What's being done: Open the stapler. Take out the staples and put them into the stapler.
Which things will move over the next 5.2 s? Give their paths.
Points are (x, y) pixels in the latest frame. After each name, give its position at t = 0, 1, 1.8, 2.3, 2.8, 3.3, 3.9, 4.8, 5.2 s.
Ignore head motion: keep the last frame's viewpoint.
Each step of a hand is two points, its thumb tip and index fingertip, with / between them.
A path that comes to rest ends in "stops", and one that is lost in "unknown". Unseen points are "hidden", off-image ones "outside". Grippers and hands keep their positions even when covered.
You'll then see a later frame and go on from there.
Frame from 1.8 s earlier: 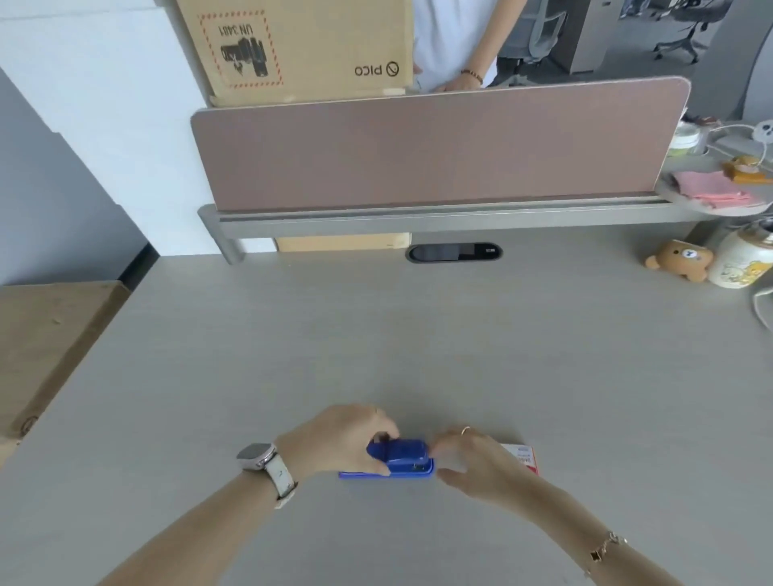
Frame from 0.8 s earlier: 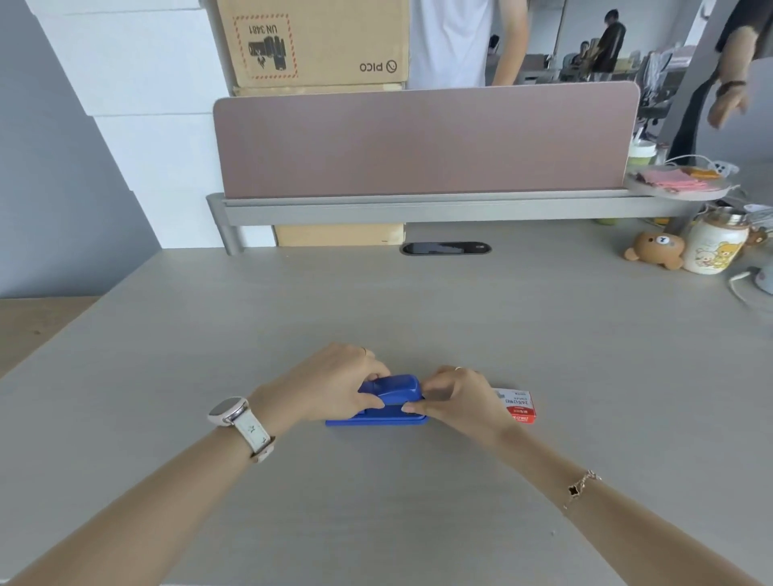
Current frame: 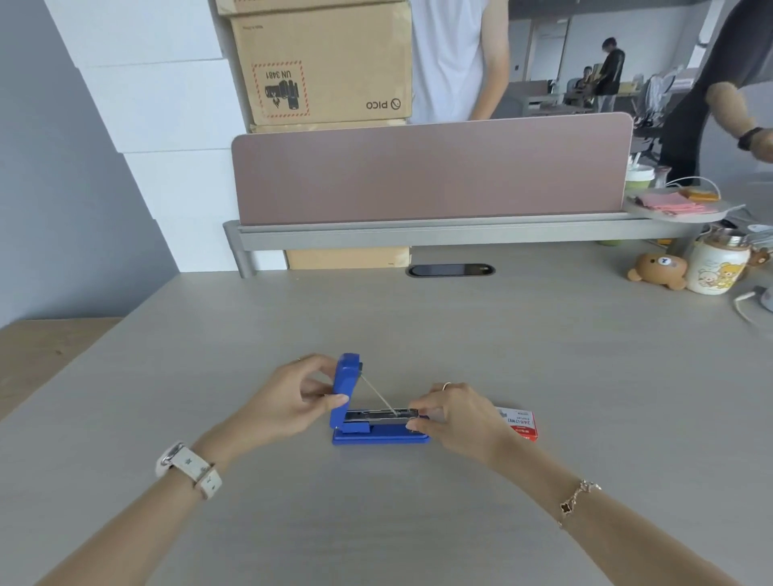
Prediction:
blue stapler: (372, 423) (355, 435) (352, 447) (332, 522) stops
red and white staple box: (518, 423) (518, 423) (518, 423) (518, 423) (506, 430) (506, 434) (506, 439) (510, 446) (516, 451)
left hand: (343, 396)/(345, 382) (297, 426)/(293, 409) (297, 431)/(291, 392) (457, 430)/(450, 393) (482, 435)/(473, 402) (478, 442)/(463, 416) (458, 439)/(448, 422) (480, 440)/(473, 414) (470, 439)/(464, 412)
right hand: (408, 415)/(405, 406) (410, 417)/(409, 415) (452, 425)/(445, 382) (511, 445)/(518, 397) (522, 437)/(514, 414) (523, 438)/(510, 416) (524, 440)/(513, 417) (506, 435)/(496, 408) (506, 436)/(500, 407)

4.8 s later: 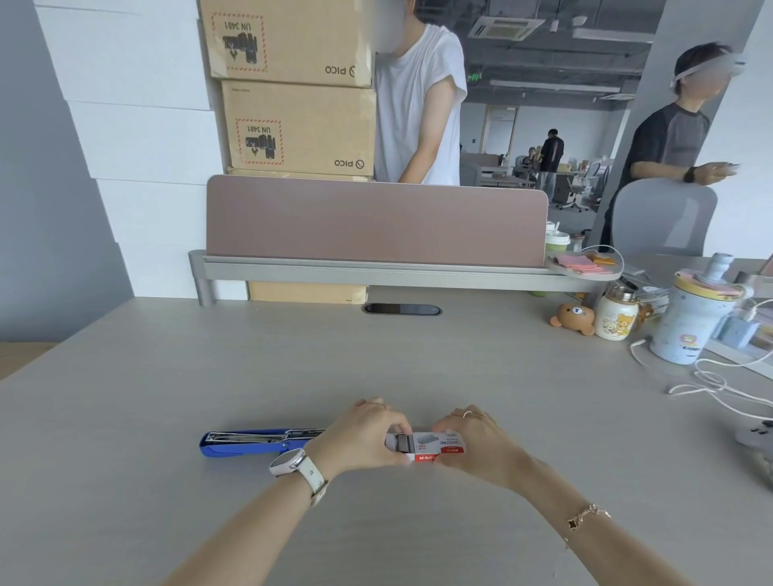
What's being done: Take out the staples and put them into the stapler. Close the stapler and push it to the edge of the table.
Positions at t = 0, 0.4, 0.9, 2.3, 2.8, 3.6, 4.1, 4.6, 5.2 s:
blue stapler: (262, 442) (262, 442) (262, 442) (262, 442) (262, 442) (262, 442) (262, 442) (254, 447) (238, 449)
strip of metal staples: hidden hidden hidden (363, 412) (350, 426) (350, 429) (349, 433) hidden hidden
left hand: (415, 455)/(410, 433) (405, 455)/(402, 431) (415, 450)/(413, 435) (363, 411)/(360, 410) (346, 427)/(342, 421) (348, 437)/(346, 428) (345, 434)/(347, 428) (262, 455)/(268, 422) (255, 404)/(262, 371)
right hand: (438, 451)/(431, 428) (437, 452)/(434, 427) (440, 451)/(434, 428) (372, 411)/(374, 405) (355, 421)/(357, 419) (357, 426)/(357, 423) (357, 427)/(357, 419) (355, 446)/(372, 438) (353, 454)/(371, 447)

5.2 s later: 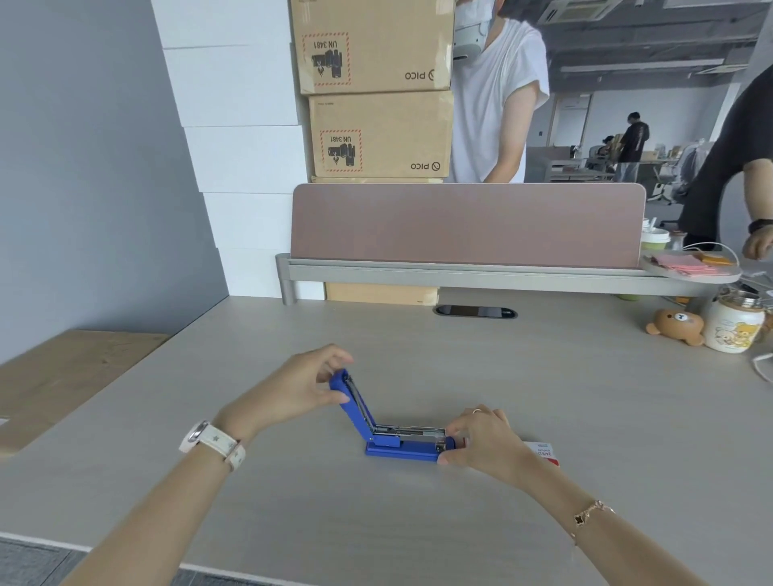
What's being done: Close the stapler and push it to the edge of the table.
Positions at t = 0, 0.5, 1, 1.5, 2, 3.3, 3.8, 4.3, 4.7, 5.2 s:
blue stapler: (389, 440) (415, 439) (414, 439) (414, 440) (412, 438) (442, 354) (456, 320) (455, 306) stops
left hand: (346, 399)/(352, 368) (413, 432)/(419, 413) (404, 438)/(408, 424) (406, 439)/(412, 427) (399, 442)/(404, 429) (420, 367)/(434, 354) (437, 332)/(446, 324) (438, 315)/(443, 311) stops
right hand: (437, 455)/(454, 450) (438, 454)/(450, 445) (436, 423)/(435, 401) (437, 430)/(435, 416) (431, 456)/(436, 428) (461, 370)/(465, 363) (473, 335)/(477, 330) (468, 320)/(470, 313) (464, 322)/(466, 316) (465, 320)/(463, 313)

